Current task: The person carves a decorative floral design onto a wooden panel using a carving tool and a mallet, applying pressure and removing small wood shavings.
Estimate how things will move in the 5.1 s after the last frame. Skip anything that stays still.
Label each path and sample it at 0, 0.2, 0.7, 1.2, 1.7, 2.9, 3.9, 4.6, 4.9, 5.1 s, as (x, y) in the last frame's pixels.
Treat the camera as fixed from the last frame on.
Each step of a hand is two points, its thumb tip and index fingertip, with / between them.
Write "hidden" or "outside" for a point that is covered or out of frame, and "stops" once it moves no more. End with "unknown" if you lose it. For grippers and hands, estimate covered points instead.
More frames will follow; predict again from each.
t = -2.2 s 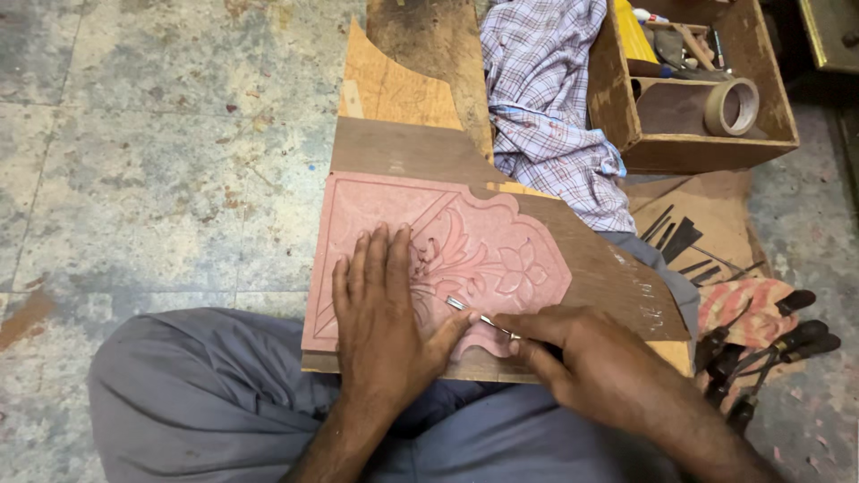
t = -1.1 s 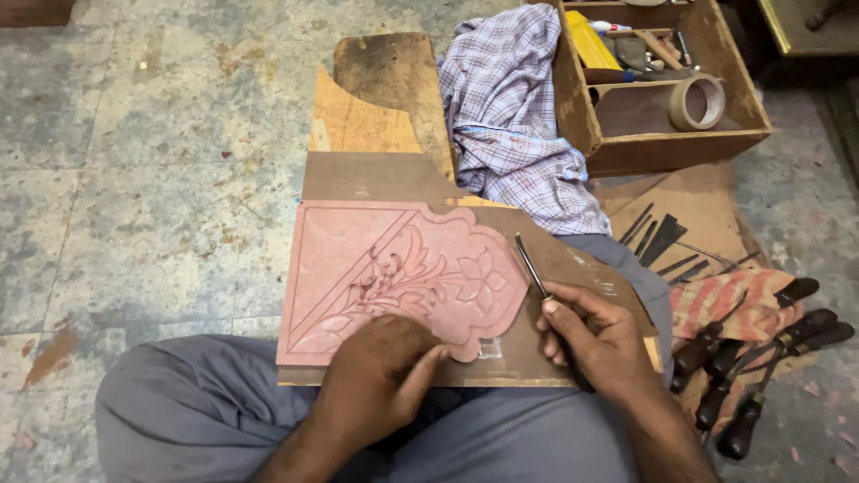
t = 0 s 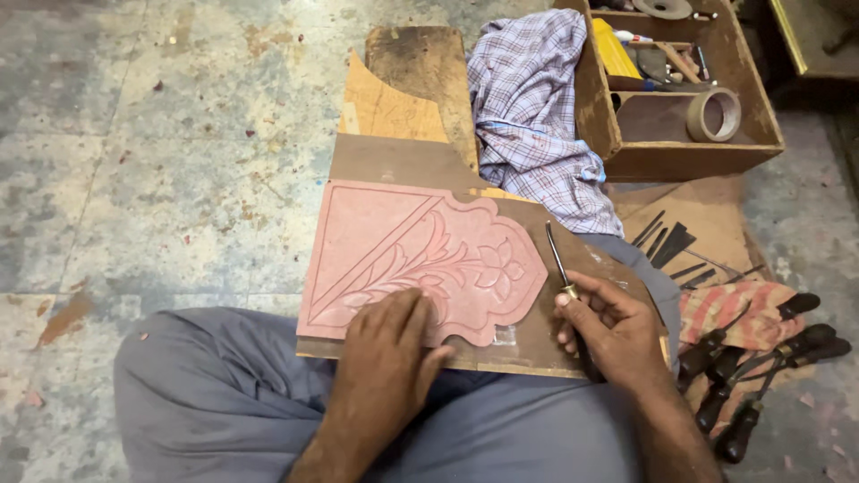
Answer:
carving gouge with black handle and brass ferrule: (569, 288) (577, 281) (580, 201) (567, 236) (555, 305) (543, 347) (547, 351) (553, 353) (541, 359) (532, 354)
pink carved floral panel on plywood backing: (419, 266) (411, 262) (401, 259) (384, 245) (363, 247) (394, 246) (397, 244) (405, 247) (413, 251) (417, 271)
left hand: (450, 352)/(424, 298) (444, 350)/(423, 297) (428, 340)/(418, 304) (397, 333)/(402, 301) (363, 301)/(285, 258) (373, 255)/(358, 251) (335, 216)/(312, 177) (328, 278)/(317, 254) (333, 276)/(320, 251) (331, 288)/(321, 258)
right hand: (566, 306)/(562, 276) (565, 298)/(571, 265) (571, 210)/(579, 186) (551, 246)/(554, 231) (542, 314)/(551, 297) (526, 357)/(528, 336) (531, 362)/(532, 338) (534, 367)/(539, 332) (531, 383)/(537, 335) (528, 392)/(534, 332)

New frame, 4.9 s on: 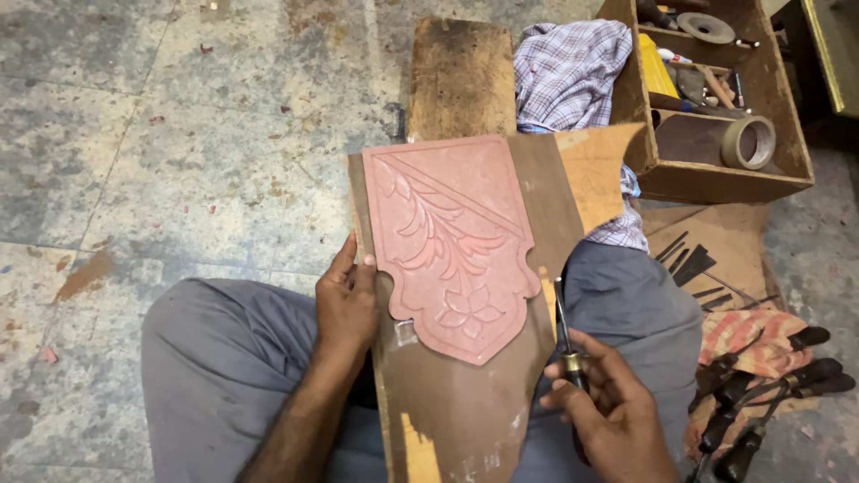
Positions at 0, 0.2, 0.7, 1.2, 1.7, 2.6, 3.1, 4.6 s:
carving gouge with black handle and brass ferrule: (572, 361) (563, 355) (498, 343) (457, 362) (516, 318) (543, 310) (534, 311) (535, 311)
pink carved floral panel on plywood backing: (450, 241) (454, 261) (452, 248) (452, 248) (453, 248) (476, 264) (483, 261) (482, 257)
left hand: (371, 257)/(358, 230) (371, 269)/(361, 238) (402, 277)/(381, 254) (394, 238)/(400, 252) (395, 223)/(369, 187) (432, 227)/(424, 180) (507, 261)/(430, 188) (512, 279)/(433, 189)
right hand: (561, 383)/(569, 337) (556, 392)/(565, 334) (494, 389)/(500, 324) (456, 406)/(457, 348) (514, 346)/(519, 310) (543, 342)/(547, 300) (547, 346)/(541, 307) (552, 340)/(538, 314)

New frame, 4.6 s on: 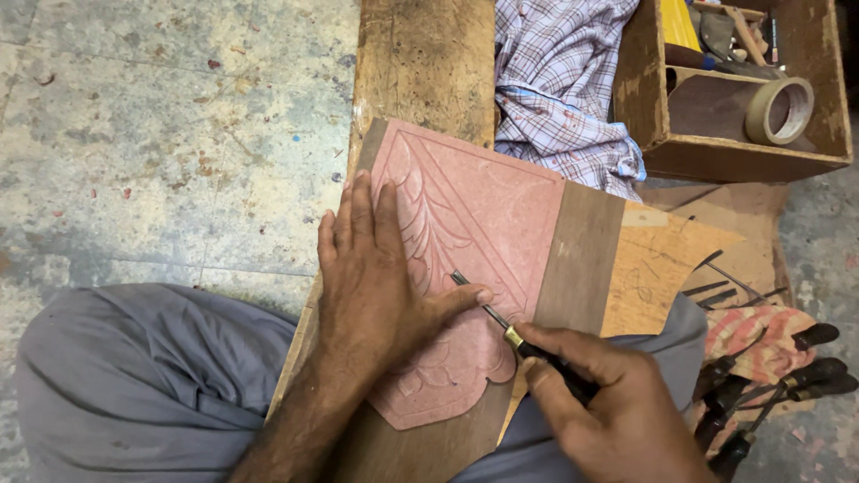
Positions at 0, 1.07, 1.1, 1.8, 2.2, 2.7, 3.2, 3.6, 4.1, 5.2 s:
carving gouge with black handle and brass ferrule: (513, 337) (514, 337) (515, 337) (519, 328) (514, 327) (498, 332) (488, 316) (502, 337) (500, 333) (480, 317)
left hand: (483, 300)/(380, 183) (475, 290)/(379, 183) (479, 297)/(380, 182) (483, 298)/(379, 179) (480, 296)/(380, 178) (473, 289)/(382, 176) (466, 274)/(383, 178) (481, 303)/(379, 174) (473, 295)/(379, 177) (457, 271)/(377, 177)
right hand: (531, 377)/(516, 339) (533, 378)/(521, 335) (534, 378)/(522, 336) (539, 364)/(518, 336) (528, 359)/(512, 330) (511, 367)/(503, 335) (495, 344)/(492, 312) (517, 371)/(507, 333) (517, 364)/(502, 333) (488, 346)/(479, 315)

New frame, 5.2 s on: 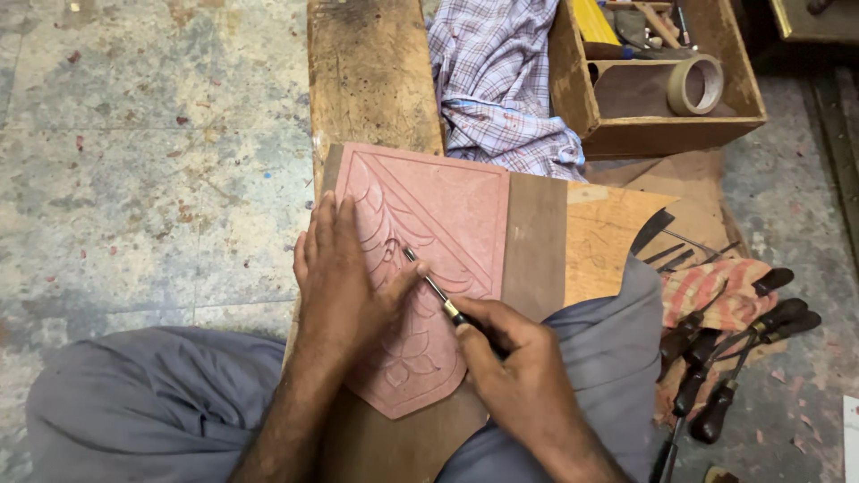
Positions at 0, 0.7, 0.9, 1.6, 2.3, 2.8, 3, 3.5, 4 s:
carving gouge with black handle and brass ferrule: (451, 309) (488, 329) (478, 328) (488, 319) (498, 314) (477, 323) (476, 319) (479, 318) (466, 318)
left hand: (425, 271)/(341, 198) (394, 241)/(343, 194) (438, 292)/(341, 197) (447, 289)/(352, 199) (417, 271)/(341, 196) (404, 245)/(342, 187) (442, 287)/(345, 194) (446, 290)/(344, 196) (438, 286)/(345, 194)
right hand: (461, 333)/(450, 307) (504, 363)/(495, 327) (498, 362)/(487, 327) (506, 344)/(493, 318) (515, 349)/(510, 314) (496, 357)/(486, 322) (493, 352)/(485, 319) (495, 348)/(486, 321) (481, 345)/(469, 320)

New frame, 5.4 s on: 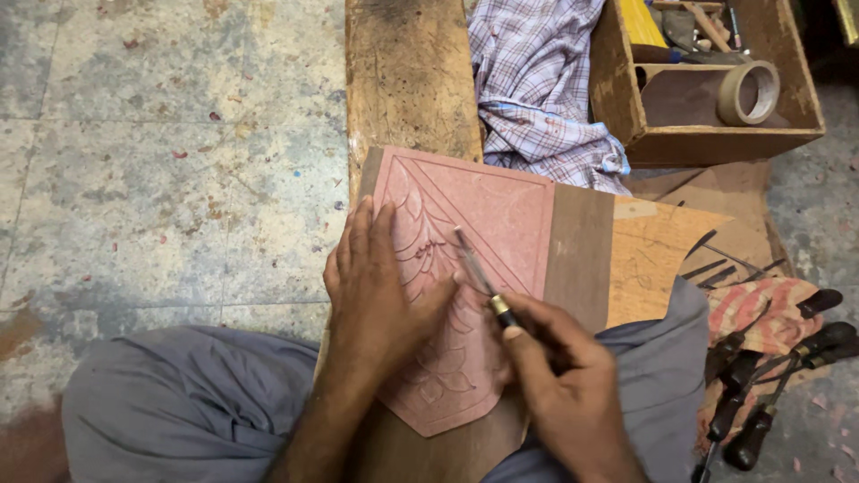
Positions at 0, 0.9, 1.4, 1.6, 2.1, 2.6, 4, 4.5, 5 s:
carving gouge with black handle and brass ferrule: (498, 306) (505, 337) (490, 323) (500, 331) (491, 319) (495, 327) (505, 332) (493, 328) (492, 324)
left hand: (453, 279)/(380, 203) (471, 305)/(379, 194) (467, 288)/(379, 197) (467, 300)/(378, 196) (468, 286)/(380, 196) (463, 293)/(376, 200) (407, 238)/(379, 193) (464, 292)/(377, 193) (461, 286)/(375, 195)
right hand: (512, 338)/(503, 303) (528, 372)/(512, 341) (501, 351)/(494, 321) (519, 361)/(504, 330) (507, 349)/(494, 322) (513, 353)/(498, 326) (520, 367)/(513, 329) (512, 364)/(502, 331) (508, 355)/(499, 325)

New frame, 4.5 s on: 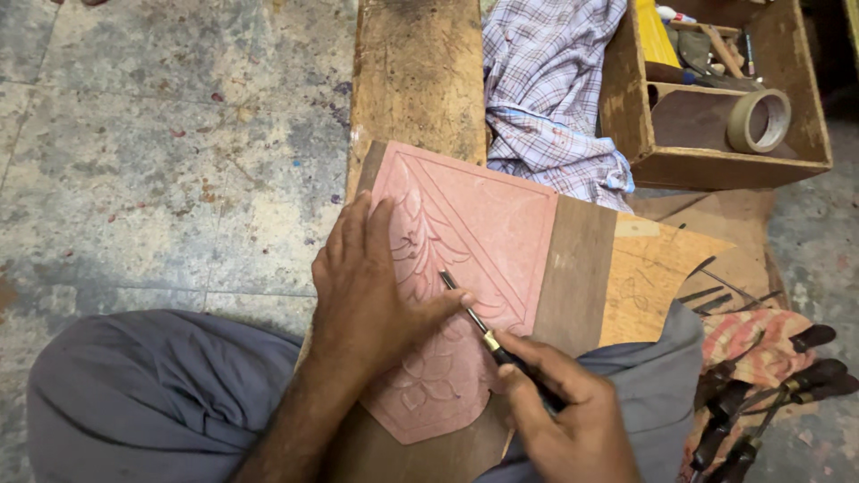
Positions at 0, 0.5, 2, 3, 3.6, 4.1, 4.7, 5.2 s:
carving gouge with black handle and brass ferrule: (491, 341) (492, 337) (504, 315) (484, 334) (486, 342) (484, 339) (481, 331) (542, 306)
left hand: (465, 303)/(384, 195) (462, 296)/(381, 197) (429, 258)/(377, 195) (465, 300)/(388, 182) (465, 304)/(386, 185) (465, 301)/(389, 187) (461, 289)/(389, 186) (448, 281)/(387, 187)
right hand: (509, 380)/(501, 344) (506, 370)/(498, 338) (518, 351)/(516, 313) (497, 366)/(487, 333) (503, 373)/(494, 339) (497, 367)/(486, 334) (493, 362)/(482, 327) (548, 337)/(552, 300)

